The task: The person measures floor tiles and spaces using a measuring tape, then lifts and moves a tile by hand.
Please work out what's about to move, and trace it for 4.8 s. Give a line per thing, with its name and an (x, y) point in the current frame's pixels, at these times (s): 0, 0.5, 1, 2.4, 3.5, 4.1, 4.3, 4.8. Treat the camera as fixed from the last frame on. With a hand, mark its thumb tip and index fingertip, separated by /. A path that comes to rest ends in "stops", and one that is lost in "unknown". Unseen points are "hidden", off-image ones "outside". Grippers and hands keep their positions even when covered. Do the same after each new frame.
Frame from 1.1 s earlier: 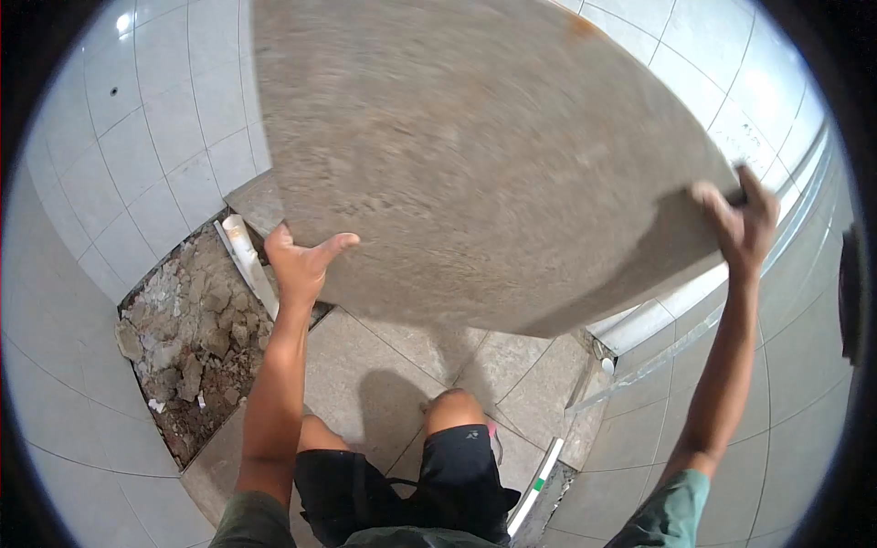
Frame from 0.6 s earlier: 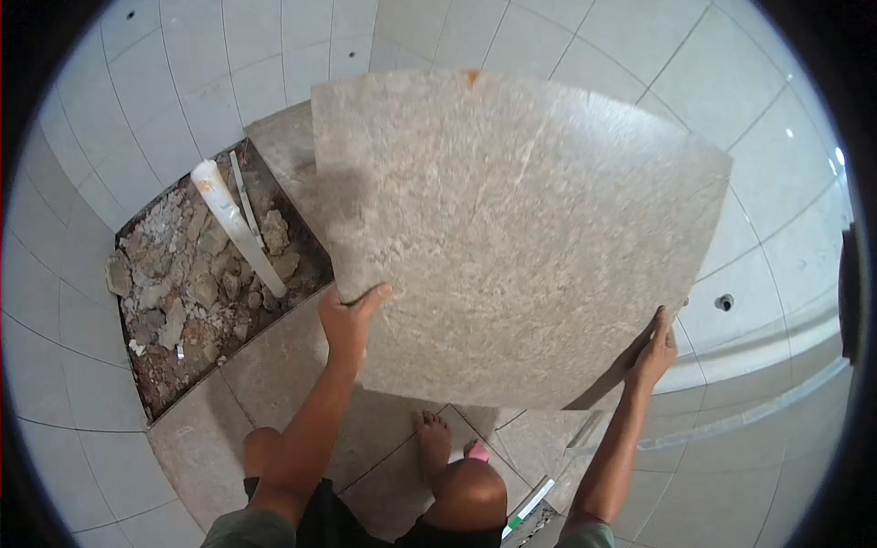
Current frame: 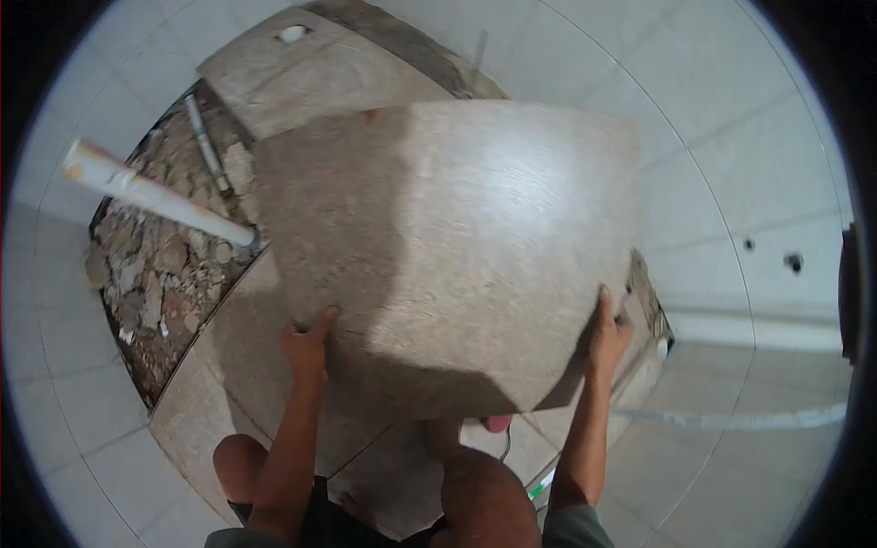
large beige stone-patterned tile: (452, 253) (470, 324) (452, 339) (392, 367) (388, 228) (348, 248) (404, 304) (277, 314)
left hand: (329, 309)/(312, 311) (315, 330)/(312, 323) (282, 320)/(258, 304) (287, 401)/(300, 414) (87, 299)/(116, 302) (144, 525)/(114, 527) unknown
right hand: (603, 290)/(600, 293) (579, 337)/(571, 360) (562, 332)/(559, 337) (508, 302)/(524, 324) (589, 320)/(559, 306) (433, 368)/(405, 365) (410, 409)/(401, 382) (456, 433)/(457, 416)

